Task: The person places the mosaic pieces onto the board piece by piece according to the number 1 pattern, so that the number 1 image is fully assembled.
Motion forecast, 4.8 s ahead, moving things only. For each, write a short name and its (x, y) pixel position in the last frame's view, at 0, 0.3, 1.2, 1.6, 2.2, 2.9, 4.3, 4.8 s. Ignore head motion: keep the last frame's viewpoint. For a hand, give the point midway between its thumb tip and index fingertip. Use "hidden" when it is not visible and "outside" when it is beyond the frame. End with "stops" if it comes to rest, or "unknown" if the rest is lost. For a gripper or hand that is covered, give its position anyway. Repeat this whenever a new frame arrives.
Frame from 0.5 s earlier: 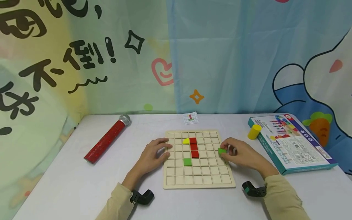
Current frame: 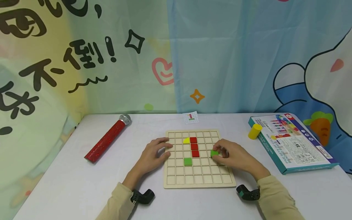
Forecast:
green square mosaic tile: (215, 153) (210, 155) (199, 160) (196, 161) stops
green square mosaic tile: hidden hidden (242, 158) (242, 158) (242, 158) hidden (234, 152) (228, 152)
right hand: (217, 153) (213, 155) (202, 160) (200, 161) (200, 161) (225, 155) (237, 153) (231, 152)

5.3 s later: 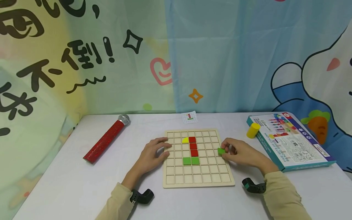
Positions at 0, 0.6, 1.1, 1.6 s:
green square mosaic tile: (222, 151) (214, 154) (207, 157) (204, 160)
right hand: (225, 152) (219, 155) (212, 157) (208, 159)

